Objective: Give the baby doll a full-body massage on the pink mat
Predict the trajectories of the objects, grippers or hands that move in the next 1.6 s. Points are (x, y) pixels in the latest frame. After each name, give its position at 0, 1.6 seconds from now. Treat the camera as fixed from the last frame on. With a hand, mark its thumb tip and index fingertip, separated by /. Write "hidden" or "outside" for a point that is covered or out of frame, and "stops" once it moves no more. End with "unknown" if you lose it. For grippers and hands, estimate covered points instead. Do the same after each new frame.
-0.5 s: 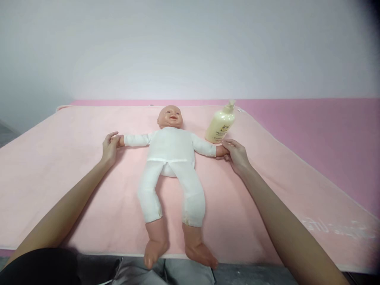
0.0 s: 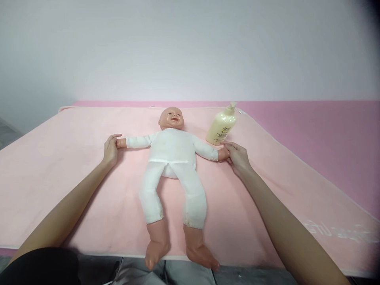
right hand: (225, 147)/(221, 143) (238, 146)/(235, 145)

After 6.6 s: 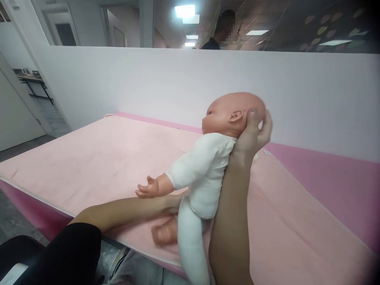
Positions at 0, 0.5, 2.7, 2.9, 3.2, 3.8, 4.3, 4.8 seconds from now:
baby doll with white cloth body: (208, 190) (185, 183) (176, 175) stops
right hand: (252, 110)/(263, 107) (203, 125)/(210, 128) unknown

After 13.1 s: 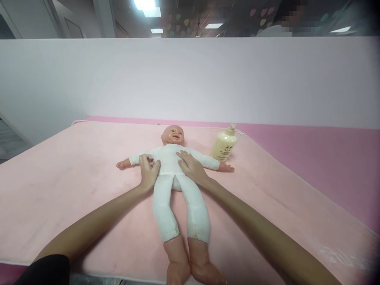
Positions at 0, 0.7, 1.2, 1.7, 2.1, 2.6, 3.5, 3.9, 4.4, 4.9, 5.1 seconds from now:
right hand: (180, 160)/(175, 153) (179, 127)/(176, 127) (176, 129)/(177, 126) (176, 128)/(175, 125) (179, 129)/(176, 126) (178, 129)/(176, 126) (177, 129)/(176, 126) (180, 134)/(179, 130) (173, 141)/(179, 132) (177, 139)/(180, 131) (179, 136)/(179, 132)

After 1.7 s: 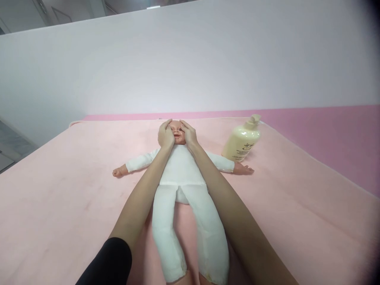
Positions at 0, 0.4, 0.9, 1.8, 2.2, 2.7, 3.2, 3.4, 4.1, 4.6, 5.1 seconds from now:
left hand: (168, 126)/(172, 119) (167, 126)/(172, 120) (168, 126)/(172, 119) (169, 126)/(172, 120) (166, 132)/(168, 124) (176, 139)/(167, 126) (171, 136)/(166, 126) (167, 135)/(166, 126) (169, 135)/(167, 125) (177, 141)/(165, 126) (173, 138)/(165, 126)
right hand: (179, 124)/(178, 120) (182, 125)/(179, 121) (181, 124)/(179, 121) (180, 124)/(179, 121) (184, 130)/(183, 126) (176, 141)/(183, 128) (180, 137)/(183, 127) (183, 135)/(183, 128) (181, 137)/(184, 127) (177, 140)/(185, 127) (179, 138)/(185, 126)

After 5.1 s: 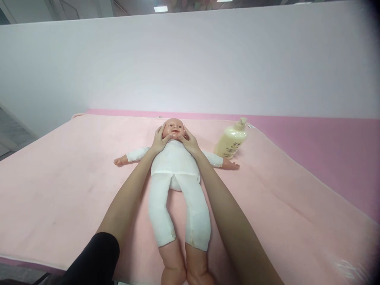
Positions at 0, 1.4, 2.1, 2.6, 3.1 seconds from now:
left hand: (172, 134)/(165, 123) (158, 136)/(161, 131) (150, 156)/(154, 152) (151, 159)/(156, 155) (151, 158)/(155, 155)
right hand: (177, 134)/(183, 125) (187, 138)/(182, 134) (200, 168)/(193, 162) stops

